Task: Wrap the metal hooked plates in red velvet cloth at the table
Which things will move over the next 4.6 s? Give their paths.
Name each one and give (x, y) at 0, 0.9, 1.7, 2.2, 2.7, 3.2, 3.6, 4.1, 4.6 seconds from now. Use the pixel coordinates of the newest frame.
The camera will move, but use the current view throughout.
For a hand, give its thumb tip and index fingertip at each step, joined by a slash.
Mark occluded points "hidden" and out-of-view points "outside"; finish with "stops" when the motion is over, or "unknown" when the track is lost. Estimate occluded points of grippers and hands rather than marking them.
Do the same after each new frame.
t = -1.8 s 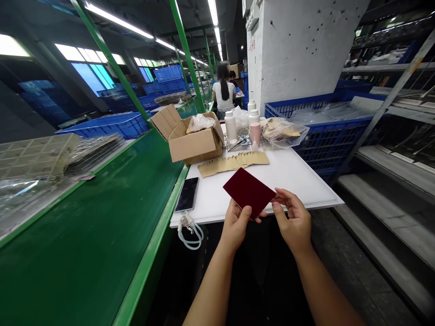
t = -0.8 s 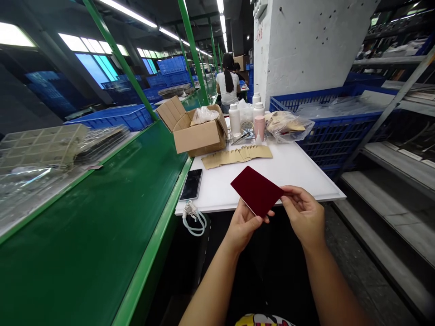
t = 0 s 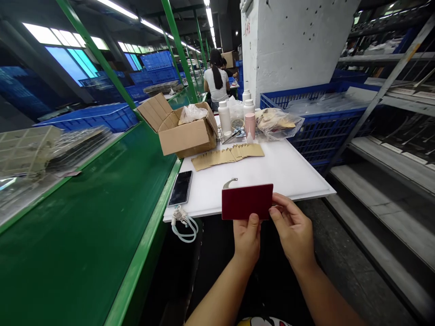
metal plate with curved hook: (246, 199) (247, 214) (246, 207) (242, 194) (245, 193) (239, 200) (236, 204) (234, 207) (231, 206)
red velvet cloth piece: (247, 202) (254, 218) (247, 209) (247, 209) (246, 209) (240, 204) (236, 205) (234, 208) (231, 207)
left hand: (256, 212)/(244, 195) (264, 222)/(257, 207) (257, 216)/(252, 210) (245, 214)/(243, 212) (249, 207)/(247, 208) (235, 204)/(239, 208) (234, 205)/(238, 211) (231, 206)/(236, 214) (226, 202)/(224, 203)
right hand: (272, 209)/(271, 196) (272, 202)/(274, 201) (254, 194)/(250, 199) (259, 213)/(255, 218) (256, 195)/(252, 190) (236, 210)/(238, 195) (241, 180)/(244, 196) (240, 183)/(234, 189) (235, 194)/(231, 190)

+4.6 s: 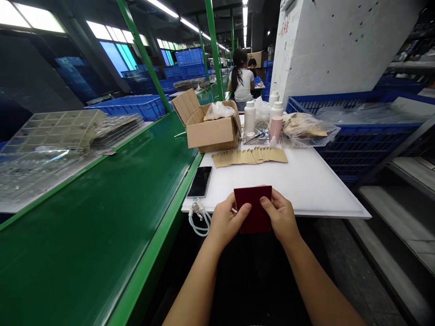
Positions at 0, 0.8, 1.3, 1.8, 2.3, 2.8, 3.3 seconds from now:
metal plate with curved hook: (254, 208) (263, 220) (269, 227) (277, 228) (280, 233) (302, 221) (324, 224)
red velvet cloth piece: (254, 209) (265, 225) (269, 232) (277, 230) (280, 234) (298, 229) hidden
left hand: (249, 203)/(245, 204) (250, 208)/(255, 208) (247, 204)/(258, 210) (250, 198)/(262, 205) (238, 210)/(272, 209) (257, 201)/(268, 217) (328, 222)/(322, 212)
right hand: (261, 197)/(255, 191) (279, 197)/(274, 212) (293, 204)/(274, 211) (292, 210)/(281, 204) (302, 207)/(287, 205) (316, 232)/(304, 215) (343, 269)/(366, 230)

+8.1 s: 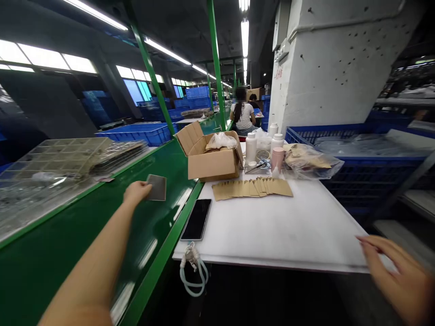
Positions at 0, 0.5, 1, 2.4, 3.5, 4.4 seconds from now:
metal plate with curved hook: (157, 187) (232, 243) (264, 226) stops
red velvet cloth piece: (284, 187) (281, 186) hidden (233, 202) (231, 231) (265, 265)
tan backing paper: (284, 187) (281, 186) hidden (323, 170) (320, 167) (323, 166)
left hand: (153, 188)/(150, 190) (222, 242)/(219, 242) (256, 228)/(253, 215) (212, 205)/(213, 203) (238, 205)/(238, 204) (256, 239)/(244, 222)

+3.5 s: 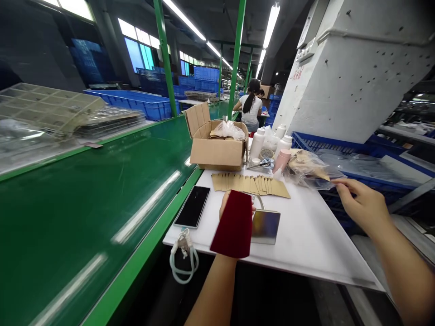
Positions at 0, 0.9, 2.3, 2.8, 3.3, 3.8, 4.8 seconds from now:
red velvet cloth piece: (233, 225) (271, 265) (277, 243) (265, 230) (265, 231) (266, 231) (254, 232)
left hand: (248, 199)/(246, 199) (272, 239)/(255, 219) (266, 242)/(262, 246) (256, 224)/(252, 230) (257, 224)/(252, 229) (258, 224)/(254, 229) (254, 226)/(251, 230)
right hand: (336, 189)/(329, 187) (353, 295)/(338, 266) (292, 244)/(290, 241) (280, 228)/(277, 232) (279, 229)/(277, 232) (280, 228)/(277, 232) (260, 254)/(254, 251)

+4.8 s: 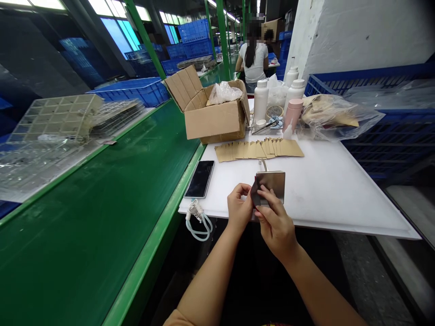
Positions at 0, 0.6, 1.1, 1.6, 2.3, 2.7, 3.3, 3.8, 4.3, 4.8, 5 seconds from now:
red velvet cloth piece: (257, 195) (271, 192) stops
left hand: (255, 190)/(253, 194) (258, 187)/(254, 195) (257, 186)/(255, 194) (258, 185)/(255, 193) (258, 185)/(255, 193) (258, 185)/(255, 193) (258, 184)/(255, 192) (258, 182)/(254, 192) (258, 179)/(253, 193) stops
right hand: (260, 214)/(253, 212) (285, 188)/(284, 197) (284, 187)/(283, 194) unknown

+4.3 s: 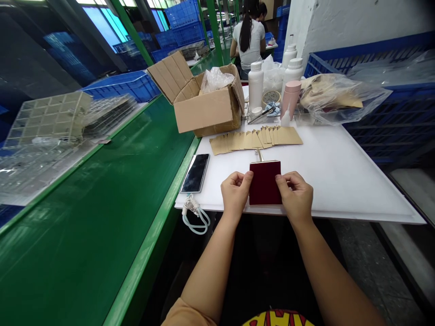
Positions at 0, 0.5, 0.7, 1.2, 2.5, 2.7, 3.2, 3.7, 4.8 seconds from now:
metal plate with curved hook: (265, 180) (265, 180) (265, 180) (266, 179) (265, 178) (264, 178) (264, 179) (264, 182) (318, 221)
red velvet cloth piece: (265, 183) (265, 183) (265, 183) (265, 181) (265, 179) (264, 179) (264, 180) (264, 183) (313, 217)
left hand: (251, 171)/(247, 185) (252, 169)/(242, 184) (251, 170)/(243, 181) (255, 156)/(259, 160) (268, 171)/(262, 154) (262, 183)/(253, 164) (250, 196)/(254, 180) (268, 198)/(258, 183) (322, 253)/(276, 182)
right hand: (278, 176)/(279, 186) (279, 176)/(279, 186) (279, 175)/(279, 186) (279, 176)/(279, 186) (274, 185)/(285, 202) (279, 184)/(290, 200) (269, 171)/(272, 178) (270, 193)/(271, 185) (386, 266)/(320, 204)

